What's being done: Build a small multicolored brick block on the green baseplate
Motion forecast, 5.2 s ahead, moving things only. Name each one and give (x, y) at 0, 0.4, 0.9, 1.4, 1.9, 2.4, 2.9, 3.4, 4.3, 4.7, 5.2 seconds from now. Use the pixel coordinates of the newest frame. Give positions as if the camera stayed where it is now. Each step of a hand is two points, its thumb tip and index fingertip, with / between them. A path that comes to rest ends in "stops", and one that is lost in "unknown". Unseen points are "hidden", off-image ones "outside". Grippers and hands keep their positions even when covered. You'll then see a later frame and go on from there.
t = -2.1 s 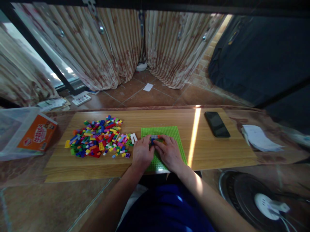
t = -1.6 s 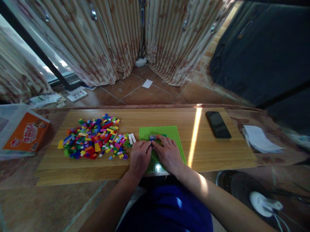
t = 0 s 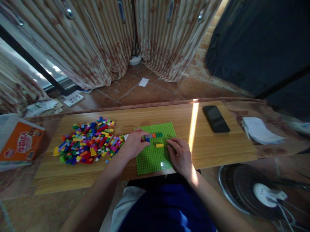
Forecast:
yellow brick: (159, 146) (159, 146) (158, 145) (165, 144) (167, 140) (163, 138) stops
left hand: (148, 144)/(151, 137) (148, 144)/(151, 138) (154, 152)/(151, 138) (157, 155)/(151, 139) (154, 154)/(149, 139) (153, 154)/(149, 141) (153, 154)/(149, 140) (160, 156)/(160, 141) (166, 153)/(163, 140) (165, 153)/(162, 140) (154, 156)/(152, 142)
right hand: (169, 146)/(166, 142) (168, 146)/(165, 143) (163, 146)/(160, 140) (167, 145)/(164, 146) (167, 143)/(167, 140) (162, 142)/(163, 137) (160, 142)/(162, 137) (167, 136)/(165, 137) (163, 136)/(165, 138) (162, 136)/(165, 139) (168, 125)/(167, 133)

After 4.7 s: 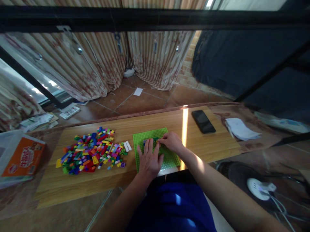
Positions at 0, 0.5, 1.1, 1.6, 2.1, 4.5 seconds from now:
left hand: (162, 155)/(159, 143) (153, 158)/(150, 146) (151, 160)/(149, 149) (151, 160)/(149, 149) (151, 160)/(149, 149) (155, 152)/(151, 145)
right hand: (159, 140)/(161, 142) (163, 130)/(163, 137) (151, 120)/(147, 126) (156, 111)/(152, 118) (139, 116)/(137, 123) (91, 167)/(93, 167)

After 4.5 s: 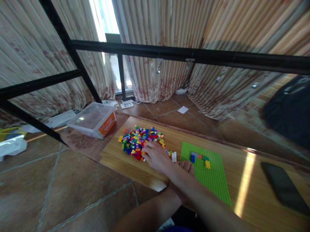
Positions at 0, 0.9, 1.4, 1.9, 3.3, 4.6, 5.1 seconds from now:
red brick: hidden (139, 151) (145, 151) (189, 161) (175, 159) (172, 157) (172, 157)
left hand: (195, 177)/(193, 168) (195, 177)/(193, 170) (194, 177)/(193, 169) (194, 177)/(196, 171) (151, 154)/(152, 147) (150, 131)/(149, 130) (160, 139)/(160, 135)
right hand: (143, 154)/(142, 155) (137, 154)/(141, 151) (145, 152)/(146, 151) (189, 164)/(187, 162) (176, 162)/(175, 160) (184, 169)/(180, 166) (185, 168)/(180, 165)

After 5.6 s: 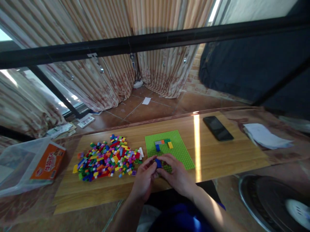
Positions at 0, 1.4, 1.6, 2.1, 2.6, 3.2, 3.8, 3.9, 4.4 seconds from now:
blue brick: (158, 163) (172, 149) stops
left hand: (158, 162)/(157, 156) (170, 151)/(169, 143) (169, 150)/(169, 142) (168, 150)/(168, 146) (167, 151)/(168, 147) (169, 150)/(168, 147) (168, 154)/(168, 149) (169, 155)/(169, 149) (170, 155)/(170, 152)
right hand: (159, 169)/(155, 159) (176, 149)/(174, 151) (176, 148)/(174, 152) (176, 149)/(174, 152) (175, 149)/(173, 151) (174, 149)/(174, 151) (176, 152)/(175, 152) stops

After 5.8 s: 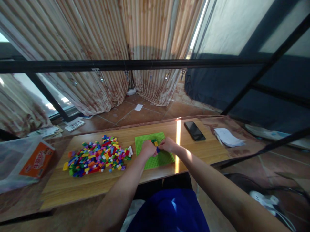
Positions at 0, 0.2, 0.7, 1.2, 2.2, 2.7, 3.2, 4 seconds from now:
left hand: (156, 148)/(158, 152) (151, 152)/(155, 151) (165, 156)/(159, 144) (162, 162)/(160, 152) (128, 157)/(127, 153) (119, 154)/(120, 151) (111, 158)/(112, 155) (123, 167)/(125, 165)
right hand: (159, 147)/(161, 150) (165, 140)/(166, 145) (174, 141)/(173, 142) (174, 143)/(174, 144) stops

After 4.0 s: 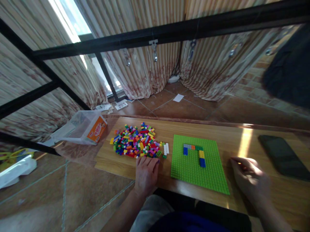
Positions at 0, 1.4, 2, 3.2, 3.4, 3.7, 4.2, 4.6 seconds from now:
yellow brick: hidden hidden (143, 141) (197, 161) (197, 161) (197, 161) (200, 162) (201, 162)
left hand: (157, 162)/(159, 161) (140, 146)/(140, 146) (144, 147)/(146, 142) (196, 163)/(200, 162) (195, 164)/(199, 163) (197, 166)/(198, 164) (199, 168)/(199, 166) (198, 168)/(201, 165)
right hand: (232, 163)/(232, 162) (232, 161)/(231, 161) (233, 160)/(231, 159) (234, 159)/(231, 159) (234, 159)/(231, 159) (234, 159)/(230, 159) (233, 159)/(230, 159) (229, 159)/(225, 158)

